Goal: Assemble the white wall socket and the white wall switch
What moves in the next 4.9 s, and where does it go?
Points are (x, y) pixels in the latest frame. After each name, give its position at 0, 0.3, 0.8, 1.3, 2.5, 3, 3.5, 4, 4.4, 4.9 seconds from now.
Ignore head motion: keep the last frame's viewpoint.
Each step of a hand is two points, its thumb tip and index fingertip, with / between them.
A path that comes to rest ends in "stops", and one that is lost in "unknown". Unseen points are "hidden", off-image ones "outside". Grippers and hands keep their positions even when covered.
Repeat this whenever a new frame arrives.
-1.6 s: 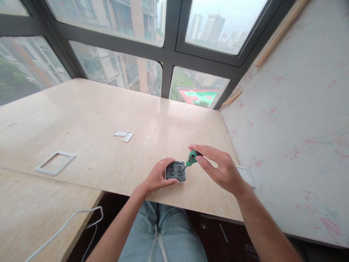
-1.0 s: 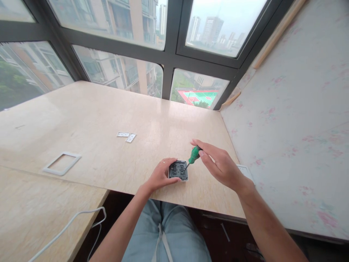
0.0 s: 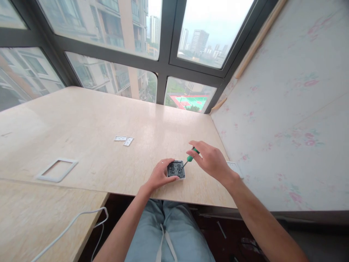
right hand: (189, 150)/(188, 146) (195, 150)/(185, 140) (193, 152)/(188, 144) (191, 154)/(189, 149) (190, 153)/(185, 146) (192, 157)/(184, 141) (187, 151)/(200, 154) (192, 157)/(186, 151) (189, 151)/(197, 152) (195, 149)/(205, 153)

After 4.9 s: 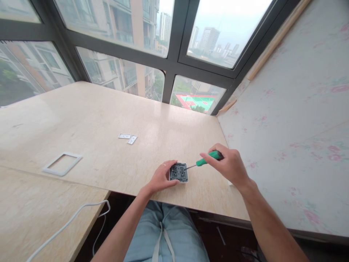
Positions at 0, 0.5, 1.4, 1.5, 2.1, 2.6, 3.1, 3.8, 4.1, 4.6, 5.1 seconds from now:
green-handled screwdriver: (202, 162) (207, 164) (189, 160) (189, 161) (188, 161) (187, 161) (192, 160) (184, 156) (181, 154) (175, 151) (182, 150)
left hand: (178, 180)/(177, 161) (170, 165)/(168, 155) (176, 160)/(176, 155) (176, 161)/(176, 156) (173, 163)/(174, 158) (171, 172)/(172, 169) (167, 172)/(172, 168) (176, 168)/(175, 156) (183, 159)/(177, 151) (177, 153)/(179, 146) (181, 145)/(185, 148)
right hand: (201, 154)/(211, 158) (208, 159)/(214, 159) (187, 153)/(192, 157) (186, 153)/(192, 157) (187, 153)/(192, 157) (188, 153)/(192, 157) (193, 152)/(197, 156) (176, 155)/(185, 156) (174, 156)/(181, 155) (176, 187)/(174, 163) (175, 184)/(175, 163)

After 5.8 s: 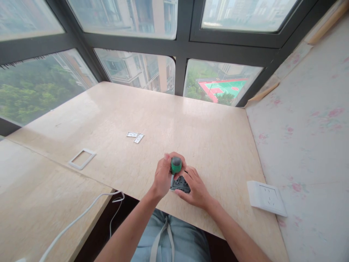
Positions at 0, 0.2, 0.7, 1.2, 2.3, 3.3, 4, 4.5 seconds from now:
green-handled screwdriver: (176, 167) (173, 166) (177, 166) (184, 163) (173, 165) (176, 162) (171, 161) (175, 164)
left hand: (167, 153)/(184, 167) (159, 159)/(179, 162) (169, 155)/(186, 161) (190, 165)/(188, 161) (166, 151)/(180, 165) (180, 161)/(178, 157) (176, 160)/(176, 157) (171, 156)/(179, 156)

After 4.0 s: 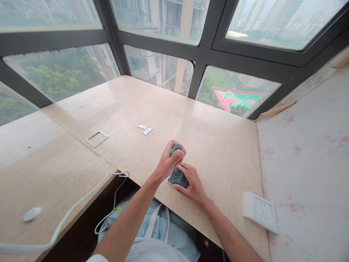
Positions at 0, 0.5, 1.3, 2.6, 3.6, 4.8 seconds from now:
green-handled screwdriver: (175, 152) (178, 155) (175, 150) (173, 149) (184, 160) (166, 153)
left hand: (180, 150)/(179, 150) (176, 147)/(183, 150) (182, 151)/(180, 149) (176, 147)/(178, 149) (194, 147)/(183, 150) (172, 145)/(174, 148)

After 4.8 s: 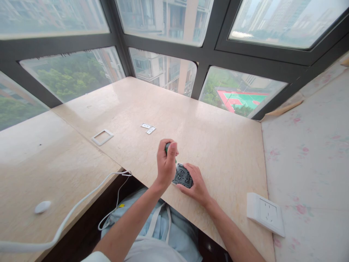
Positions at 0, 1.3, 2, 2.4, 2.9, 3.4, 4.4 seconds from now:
green-handled screwdriver: (169, 151) (164, 154) (161, 169) (160, 169) (193, 155) (207, 152) (235, 166)
left hand: (175, 143)/(176, 146) (177, 151)/(170, 152) (172, 169)/(168, 171) (171, 171)/(171, 166) (204, 180)/(206, 179) (211, 179)/(229, 170) (159, 154)/(164, 147)
right hand: (179, 184)/(183, 165) (178, 184)/(183, 164) (179, 183)/(184, 163) (178, 186)/(184, 162) (199, 179)/(203, 168) (216, 177)/(212, 167) (249, 179)/(243, 168)

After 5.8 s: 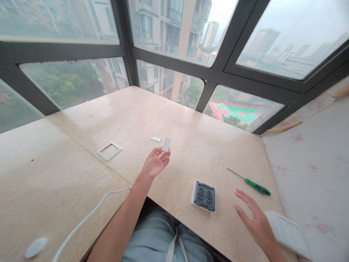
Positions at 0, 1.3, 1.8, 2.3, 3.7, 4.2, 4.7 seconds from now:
white switch base with dark mechanism: (204, 196) (206, 196) (210, 197) (211, 197) (221, 197) stops
small white rocker cover: (166, 145) (205, 194) (213, 194) (211, 196) (212, 193) stops
left hand: (163, 149)/(166, 148) (207, 188)/(205, 186) (217, 203)/(219, 194) (215, 209)/(222, 192) (210, 203)/(214, 184) (212, 202)/(216, 182) (213, 203)/(215, 185)
right hand: (237, 205)/(235, 194) (206, 210)/(213, 183) (207, 208)/(215, 183) (208, 210)/(224, 184) (212, 211)/(230, 184) stops

